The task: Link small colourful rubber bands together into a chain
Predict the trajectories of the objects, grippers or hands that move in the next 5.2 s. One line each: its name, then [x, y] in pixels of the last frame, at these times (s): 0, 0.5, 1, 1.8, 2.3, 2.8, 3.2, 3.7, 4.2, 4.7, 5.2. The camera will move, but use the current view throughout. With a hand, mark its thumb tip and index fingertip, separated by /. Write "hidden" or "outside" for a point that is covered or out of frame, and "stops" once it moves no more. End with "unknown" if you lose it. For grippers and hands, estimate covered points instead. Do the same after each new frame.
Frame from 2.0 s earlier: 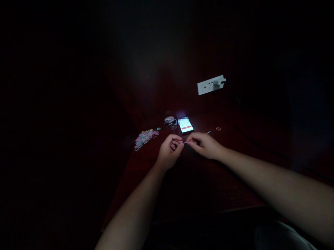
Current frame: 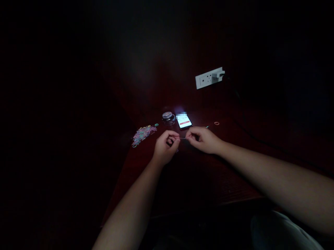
small purple rubber band: [183, 138] [184, 139] [184, 139] [184, 140] [184, 140] [184, 140] [177, 143] [174, 148] [175, 147] hidden hidden
left hand: [180, 140]/[179, 136] [181, 141]/[182, 139] [181, 141]/[182, 139] [181, 142]/[181, 140] [181, 142]/[181, 141] [181, 142]/[180, 141] [175, 143]/[175, 143] [171, 149]/[174, 148] [171, 146]/[175, 145] [175, 151]/[176, 144] [178, 154]/[178, 146]

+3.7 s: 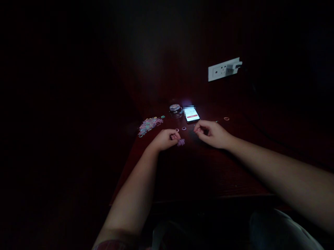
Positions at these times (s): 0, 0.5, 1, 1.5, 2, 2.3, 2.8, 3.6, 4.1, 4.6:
small pink rubber band: hidden hidden hidden hidden hidden hidden [163, 120] [194, 127] stops
left hand: [177, 141]/[180, 141] [177, 138]/[182, 137] [181, 143]/[182, 136] [184, 146]/[185, 139] [158, 130]/[159, 126] [161, 128]/[160, 125] [163, 121]/[163, 120] [192, 130]/[188, 125] stops
right hand: [197, 134]/[196, 134] [197, 134]/[195, 134] [197, 134]/[195, 134] [197, 134]/[195, 134] [197, 134]/[196, 134] [197, 133]/[196, 134] [197, 132]/[196, 133] [197, 129]/[193, 126] [198, 128]/[196, 128] [198, 129]/[196, 129]

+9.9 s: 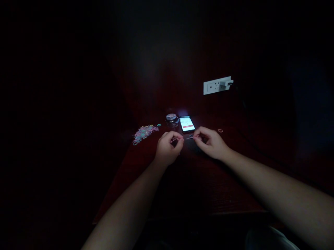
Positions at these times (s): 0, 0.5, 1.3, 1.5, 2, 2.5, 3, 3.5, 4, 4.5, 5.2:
small pink rubber band: [189, 138] [214, 139] [217, 145] hidden hidden hidden hidden hidden hidden hidden hidden
left hand: [182, 140]/[182, 139] [166, 147]/[177, 143] [165, 149]/[175, 145] [166, 149]/[175, 145] [164, 151]/[175, 147] [167, 147]/[174, 144] [169, 146]/[174, 144] [170, 146]/[173, 143] [156, 138]/[158, 136] [158, 134]/[160, 130] [155, 133]/[155, 134]
right hand: [195, 140]/[195, 141] [216, 139]/[217, 139] [222, 148]/[223, 148] [220, 144]/[220, 145] [211, 147]/[212, 146] [210, 144]/[213, 145] [209, 145]/[214, 146] [209, 144]/[214, 146] [208, 143]/[213, 146] stops

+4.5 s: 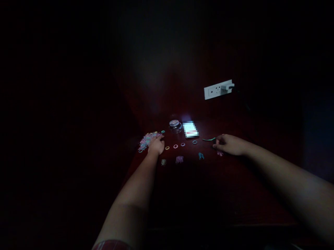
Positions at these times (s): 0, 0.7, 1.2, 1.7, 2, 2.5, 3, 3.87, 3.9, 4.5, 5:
small lilac rubber band: hidden hidden hidden [171, 136] [190, 138] [193, 144] [195, 144] stops
left hand: [162, 141]/[163, 137] [158, 140]/[159, 140] [159, 141]/[160, 139] [169, 137]/[167, 133] [187, 139]/[184, 133] [191, 145]/[189, 138] [192, 146]/[191, 140] [191, 146]/[189, 140] stops
right hand: [212, 146]/[218, 149] [212, 147]/[218, 149] [212, 146]/[217, 149] [208, 142]/[210, 140] [194, 142]/[190, 137] [196, 146]/[195, 145] [199, 145]/[198, 146] [198, 143]/[197, 145] [198, 143]/[197, 145] [200, 143]/[198, 143] [198, 147]/[197, 147]

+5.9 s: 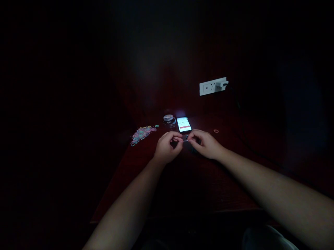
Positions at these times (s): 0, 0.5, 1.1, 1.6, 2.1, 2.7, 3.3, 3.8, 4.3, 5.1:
small lilac rubber band: [185, 141] [185, 141] [185, 142] [171, 150] hidden hidden hidden hidden hidden hidden
left hand: [181, 142]/[182, 137] [181, 142]/[182, 137] [181, 142]/[181, 138] [172, 148]/[173, 146] [172, 154]/[174, 146] [172, 156]/[175, 149] [172, 154]/[177, 151] [167, 152]/[176, 150] [175, 158]/[178, 153] [175, 157]/[178, 155]

